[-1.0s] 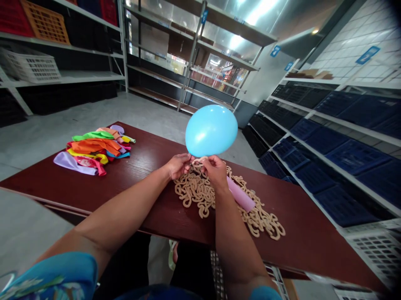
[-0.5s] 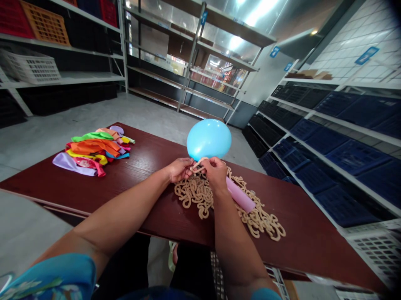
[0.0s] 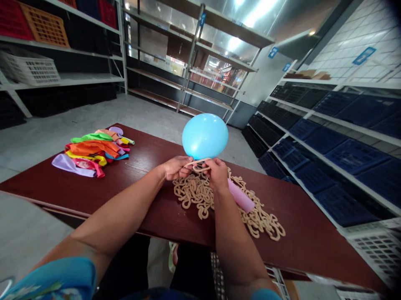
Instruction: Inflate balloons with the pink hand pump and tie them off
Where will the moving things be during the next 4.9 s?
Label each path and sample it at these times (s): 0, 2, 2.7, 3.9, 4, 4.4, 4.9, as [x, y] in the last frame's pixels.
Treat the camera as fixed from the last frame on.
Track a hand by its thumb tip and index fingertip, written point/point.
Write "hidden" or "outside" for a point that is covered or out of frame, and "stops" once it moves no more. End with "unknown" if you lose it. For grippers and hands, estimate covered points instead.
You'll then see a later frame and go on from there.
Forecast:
light blue balloon: [205, 137] [214, 138] [195, 138] [191, 130] [193, 129] [195, 138] [195, 133]
beige curved balloon tie: [199, 164] [191, 160] stops
left hand: [194, 159]/[194, 165] [188, 153]/[185, 156] [186, 156]/[185, 163] [189, 157]/[188, 164] [189, 157]/[187, 165] [189, 158]/[187, 166] [191, 156]/[190, 164]

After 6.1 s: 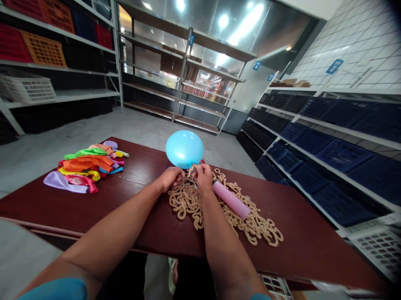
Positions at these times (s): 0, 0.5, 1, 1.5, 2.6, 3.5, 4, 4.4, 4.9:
light blue balloon: [185, 149] [187, 144] [189, 143] [193, 147] hidden hidden hidden hidden hidden
green balloon: [85, 152] [85, 152] [85, 152] [85, 152] [155, 158] [187, 165] [177, 165] [171, 167] [159, 165]
left hand: [185, 169]/[184, 176] [185, 167]/[182, 172] [187, 160]/[185, 163] [163, 158]/[162, 155] [149, 153]/[152, 154] [168, 160]/[182, 164] [179, 162]/[188, 164] [177, 160]/[186, 166] [174, 162]/[174, 161]
right hand: [197, 164]/[198, 167] [185, 170]/[185, 172] [184, 172]/[183, 173] [183, 174]/[182, 175] [185, 169]/[184, 172] [188, 166]/[186, 172] [184, 168]/[183, 172] [179, 168]/[180, 170] [225, 202]/[233, 196]

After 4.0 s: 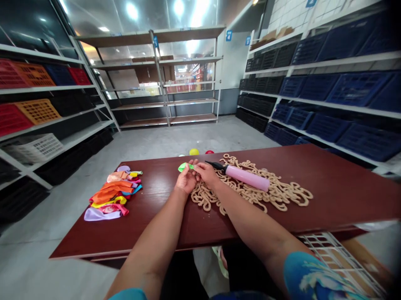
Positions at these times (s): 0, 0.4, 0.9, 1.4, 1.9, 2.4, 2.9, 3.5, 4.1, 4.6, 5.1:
green balloon: [185, 167] [178, 171] [167, 173] [163, 174] [166, 174] [159, 175] [159, 173] [171, 154] [147, 120] [180, 110] [163, 94]
pink hand pump: [242, 176] [242, 176] [239, 174] [226, 181] [226, 180] [209, 176] [199, 174] [201, 168] [203, 162] stops
left hand: [187, 163]/[195, 161] [184, 162]/[195, 164] [183, 164]/[182, 163] [179, 165]/[177, 164] [181, 165]/[180, 163] [176, 162]/[174, 162] [164, 161]/[166, 160] [174, 143]/[176, 141] [153, 112]/[159, 125] [179, 112]/[184, 128] [170, 101]/[175, 117]
right hand: [193, 166]/[195, 170] [189, 168]/[190, 169] [243, 183]/[249, 174] [236, 190]/[235, 177] [234, 188]/[233, 176] [216, 185]/[217, 172] [206, 180]/[205, 166] [208, 179]/[209, 165] [212, 173]/[213, 165] stops

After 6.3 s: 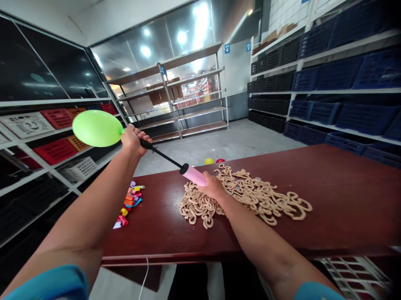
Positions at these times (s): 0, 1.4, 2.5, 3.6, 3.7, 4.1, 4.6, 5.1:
green balloon: [98, 128] [131, 141] [138, 142] [135, 151] [134, 152] [86, 136] [133, 152] [80, 139]
left hand: [134, 123]/[135, 135] [161, 138]/[164, 150] [168, 141]/[171, 153] [169, 143]/[172, 155] [166, 142]/[170, 155] [133, 129]/[135, 141] [168, 146]/[170, 157] [129, 129]/[131, 142]

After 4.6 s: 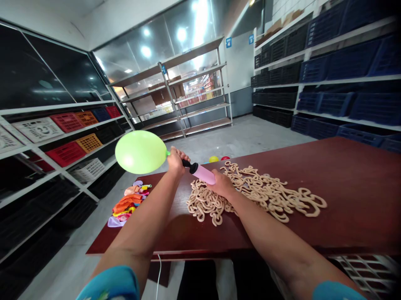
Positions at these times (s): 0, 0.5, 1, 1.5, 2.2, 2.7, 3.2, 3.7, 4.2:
green balloon: [141, 152] [91, 141] [139, 154] [92, 140] [131, 159] [116, 154] [124, 146] [98, 145] [124, 156]
pink hand pump: [203, 174] [201, 176] [204, 175] [201, 176] [202, 174] [211, 170] [207, 170] [210, 172] [207, 172]
left hand: [174, 145]/[177, 156] [137, 130]/[139, 142] [173, 147]/[178, 158] [139, 134]/[142, 145] [164, 145]/[169, 156] [152, 136]/[159, 147] [165, 140]/[171, 151] [153, 135]/[159, 147] [165, 145]/[171, 155]
right hand: [208, 184]/[211, 176] [207, 186]/[209, 176] [208, 185]/[211, 176] [209, 186]/[209, 176] [208, 182]/[211, 174] [217, 177]/[218, 169] [214, 179]/[215, 170] stops

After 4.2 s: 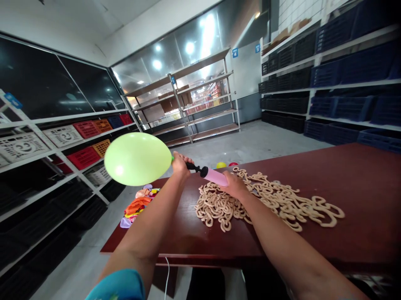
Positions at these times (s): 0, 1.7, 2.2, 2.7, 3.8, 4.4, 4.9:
green balloon: [138, 159] [158, 174] [194, 157] [230, 158] [181, 156] [196, 161] [189, 166]
pink hand pump: [214, 177] [259, 191] [252, 195] stops
beige curved balloon tie: hidden hidden hidden hidden [200, 192] [202, 185] [202, 180]
left hand: [175, 150]/[180, 159] [185, 173]/[190, 176] unknown
right hand: [221, 186]/[222, 178] [229, 182]/[226, 175] [205, 189]/[204, 181] [206, 188]/[205, 186] [201, 192]/[202, 187] [204, 183]/[204, 182] [201, 176]/[206, 178]

